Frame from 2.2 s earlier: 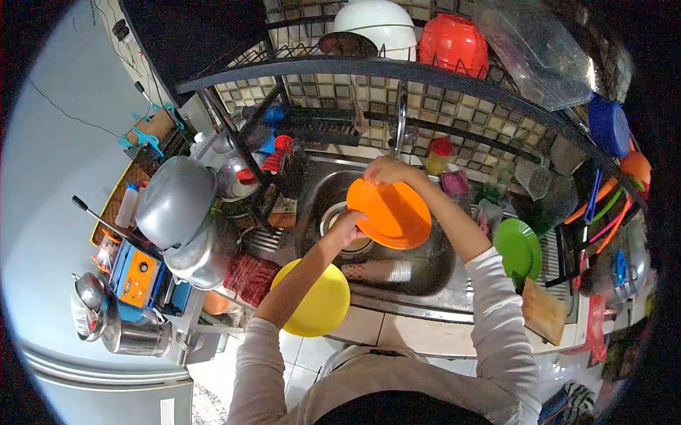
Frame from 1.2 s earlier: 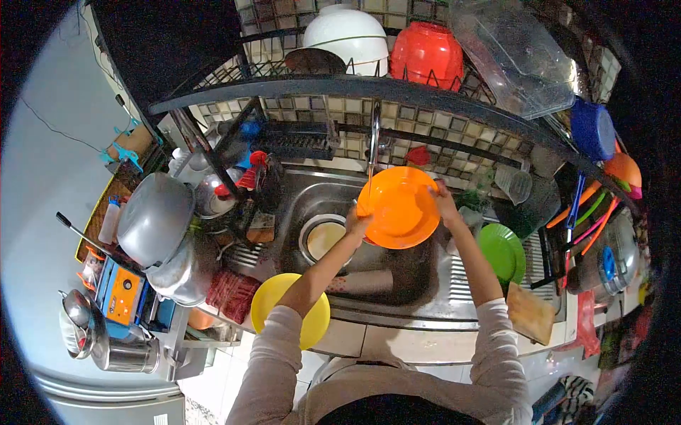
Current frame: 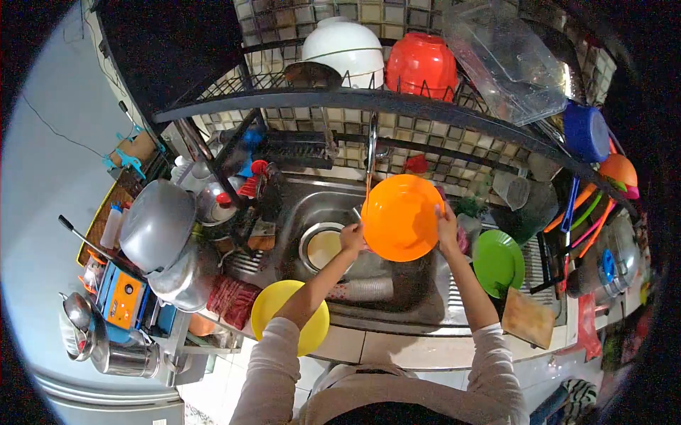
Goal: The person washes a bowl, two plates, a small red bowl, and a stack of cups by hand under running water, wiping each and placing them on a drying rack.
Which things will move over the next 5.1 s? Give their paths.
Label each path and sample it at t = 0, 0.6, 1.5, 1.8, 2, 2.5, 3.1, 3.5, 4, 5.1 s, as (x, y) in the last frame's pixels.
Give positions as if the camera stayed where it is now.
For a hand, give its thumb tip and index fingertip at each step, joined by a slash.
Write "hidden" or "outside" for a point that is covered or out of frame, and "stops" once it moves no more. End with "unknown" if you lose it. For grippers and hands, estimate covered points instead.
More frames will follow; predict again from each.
orange plastic plate: (403, 218) (360, 229) (353, 226) (357, 227) (352, 227) (343, 224) (370, 234) (381, 226) (382, 218) (345, 211)
left hand: (366, 225)/(366, 227) (334, 231)/(337, 226) (330, 232)/(331, 225) (336, 231)/(336, 223) (334, 229)/(334, 224) (323, 221)/(320, 223) (363, 235)/(348, 212) (386, 232)/(374, 208) (354, 240)/(355, 219) (313, 221)/(301, 221)
right hand: (437, 205)/(437, 200) (369, 205)/(377, 200) (361, 233)/(351, 213) (365, 228)/(354, 210) (355, 219)/(347, 207) (355, 210)/(354, 210) (402, 222)/(401, 217) (413, 218)/(416, 214) (417, 216)/(416, 211) (373, 227)/(365, 229)

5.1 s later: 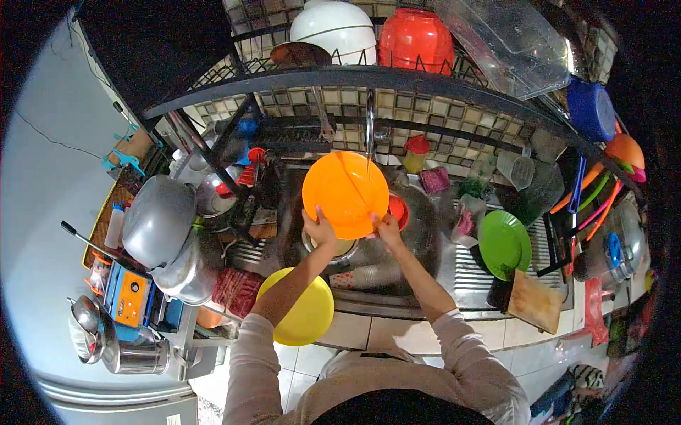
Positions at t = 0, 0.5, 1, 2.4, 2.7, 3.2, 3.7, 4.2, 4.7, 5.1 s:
orange plastic plate: (346, 194) (351, 191) (351, 188) (378, 213) (380, 212) (358, 222) (363, 227) (371, 233) stops
left hand: (314, 207)/(302, 207) (323, 201)/(312, 204) (328, 204)/(322, 203) (402, 216)/(391, 195) (393, 202)/(381, 182) (321, 205)/(326, 207) (324, 214)/(329, 217) (339, 221)/(340, 218) stops
right hand: (375, 210)/(367, 213) (361, 224)/(379, 204) (368, 217)/(372, 209) (404, 205)/(401, 207) (408, 205)/(402, 208) (376, 207)/(387, 204) (362, 191)/(377, 192) (373, 194)/(385, 193) (365, 198)/(374, 189) (372, 200)/(376, 190)

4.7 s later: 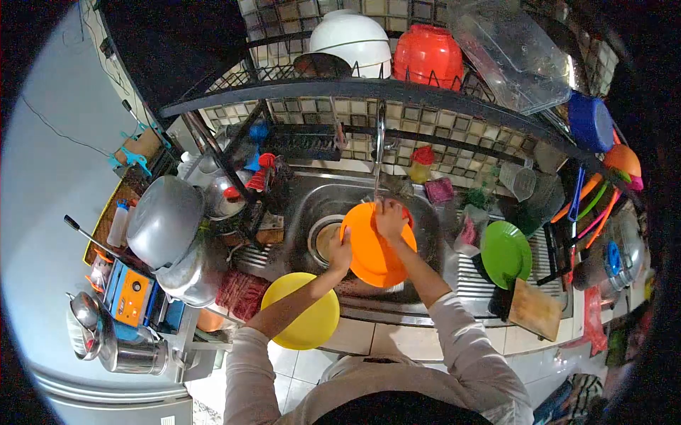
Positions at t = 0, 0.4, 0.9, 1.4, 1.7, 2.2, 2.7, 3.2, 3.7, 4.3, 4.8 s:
orange plastic plate: (378, 244) (380, 243) (395, 219) (383, 231) (378, 231) (400, 203) (385, 199) (356, 202) (347, 207) (378, 227) (377, 226)
left hand: (349, 227)/(349, 225) (344, 225)/(346, 224) (353, 208)/(363, 212) (356, 203)/(365, 205) (351, 201)/(358, 204) (371, 211)/(373, 206) (348, 214)/(352, 212) (328, 221)/(338, 213) (311, 226)/(319, 214) (339, 218)/(342, 219) (359, 250)/(357, 240)
right hand: (371, 206)/(381, 198) (379, 208)/(382, 199) (417, 200)/(414, 193) (377, 258)/(370, 236) (384, 191)/(386, 188) (438, 181)/(432, 192) (429, 199)/(418, 191) (386, 222)/(387, 199) (384, 211)/(374, 207) (399, 227)/(394, 214) (402, 202)/(409, 181)

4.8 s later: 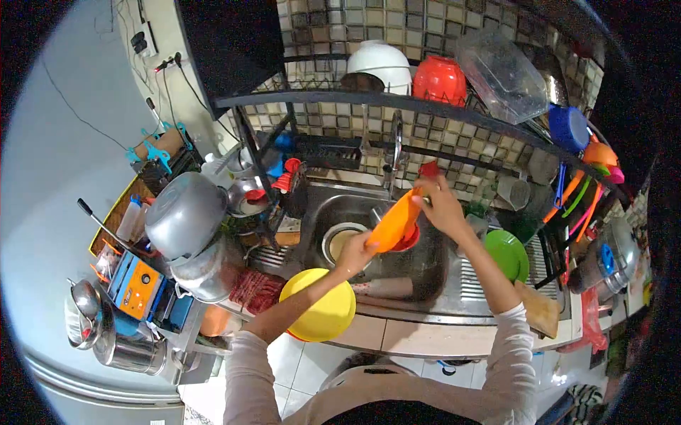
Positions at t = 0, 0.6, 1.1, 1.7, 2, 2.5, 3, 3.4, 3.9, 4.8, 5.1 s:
orange plastic plate: (395, 221) (404, 236) (322, 155) (331, 21) (325, 38) (291, 23) (284, 45) (285, 40) (279, 31) (273, 46) (270, 48)
left hand: (378, 243)/(376, 235) (383, 262)/(381, 259) (351, 272)/(342, 253) (342, 287)/(340, 277) (342, 285)/(340, 275) (334, 278)/(332, 269) (326, 271)/(323, 262) stops
right hand: (417, 200)/(422, 183) (402, 219)/(395, 209) (324, 130)/(338, 124) outside (360, 9)/(356, 9) outside outside/(268, 4) outside/(271, 1) outside outside/(264, 17) outside/(261, 21)

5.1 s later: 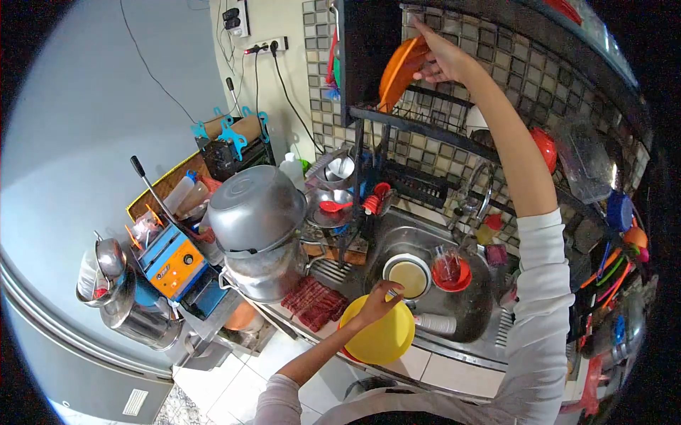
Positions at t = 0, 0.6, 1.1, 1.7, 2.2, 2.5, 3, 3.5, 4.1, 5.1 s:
yellow plastic plate: (377, 329) (379, 328) (442, 280) (456, 267) (456, 263) (450, 260) (439, 268) (459, 260) (457, 275) (441, 257)
left hand: (401, 297)/(400, 289) (360, 304)/(354, 300) (420, 274)/(420, 272) (441, 254)/(437, 254) (437, 264)/(435, 264) (435, 249)/(428, 248) (423, 278)/(423, 277) (439, 237)/(446, 242) (439, 244)/(444, 253) (408, 244)/(418, 243)
right hand: (417, 23)/(411, 46) (417, 304)/(424, 287) (461, 263)/(465, 260) (451, 273)/(450, 257) (468, 245)/(467, 243) (462, 253)/(458, 255) (455, 254)/(450, 251) (453, 275)/(457, 254) (465, 249)/(463, 256) (455, 232)/(451, 238)

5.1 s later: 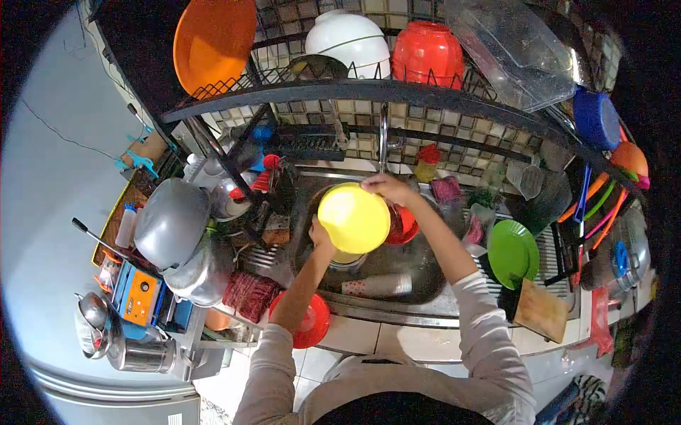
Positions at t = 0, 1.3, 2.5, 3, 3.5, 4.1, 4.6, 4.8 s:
yellow plastic plate: (354, 218) (390, 207) (403, 219) (390, 216) (394, 221) (385, 219) (370, 227) (373, 233)
left hand: (320, 210)/(333, 205) (368, 213)/(374, 213) (368, 198)/(380, 204) (377, 216)/(375, 207) (358, 210)/(368, 209) (353, 197)/(373, 200) (351, 211)/(351, 206) (360, 231)/(370, 214)
right hand: (362, 185)/(362, 193) (426, 208)/(419, 205) (474, 208)/(475, 199) (393, 213)/(394, 192) (421, 201)/(416, 204) (374, 254)/(366, 236) (420, 211)/(420, 196) (411, 228)/(409, 203)

